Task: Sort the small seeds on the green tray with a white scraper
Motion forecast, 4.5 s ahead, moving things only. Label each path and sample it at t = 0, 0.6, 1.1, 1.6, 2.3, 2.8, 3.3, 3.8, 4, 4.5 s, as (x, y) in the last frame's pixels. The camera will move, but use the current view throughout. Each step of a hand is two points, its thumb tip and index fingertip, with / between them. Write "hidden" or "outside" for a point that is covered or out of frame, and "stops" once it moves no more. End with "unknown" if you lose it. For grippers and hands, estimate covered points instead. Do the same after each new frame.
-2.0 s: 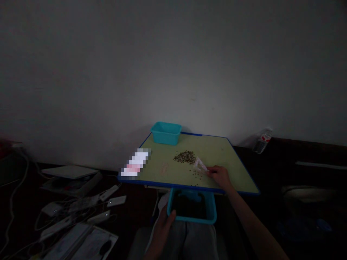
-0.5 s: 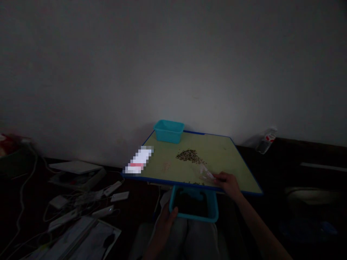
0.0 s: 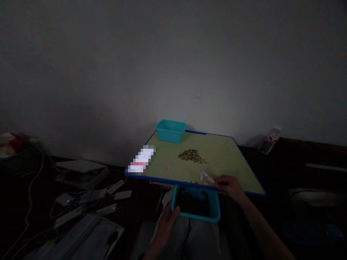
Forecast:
white plastic scraper: (207, 178) (197, 174) (195, 172) (195, 174) (211, 154) (208, 156) (206, 157) (204, 158) stops
left hand: (177, 207)/(177, 198) (177, 206)/(177, 197) (177, 207)/(177, 197) (177, 207)/(177, 197) (176, 206)/(176, 198) (177, 207)/(178, 199) (178, 208)/(176, 210) (183, 211)/(189, 229) (184, 210)/(192, 226) (184, 214)/(189, 223)
right hand: (216, 185)/(212, 182) (206, 180)/(202, 176) (203, 179)/(200, 175) (203, 180)/(200, 176) (217, 160)/(216, 158) (214, 162)/(212, 160) (213, 162)/(211, 160) (212, 163)/(209, 161) stops

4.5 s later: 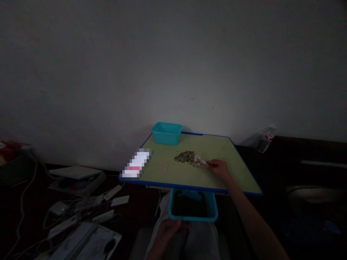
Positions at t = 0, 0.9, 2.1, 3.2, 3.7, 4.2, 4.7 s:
left hand: (180, 218)/(186, 227) (177, 213)/(184, 228) (173, 222)/(180, 229) (172, 218)/(180, 227) stops

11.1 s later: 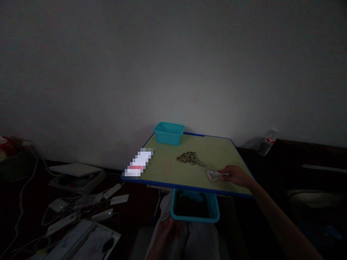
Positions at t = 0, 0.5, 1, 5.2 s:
white plastic scraper: (214, 176) (202, 175) (191, 174) (201, 160)
right hand: (222, 178)/(218, 173) (210, 178)/(206, 174) (198, 177)/(195, 174) (208, 165)/(206, 163)

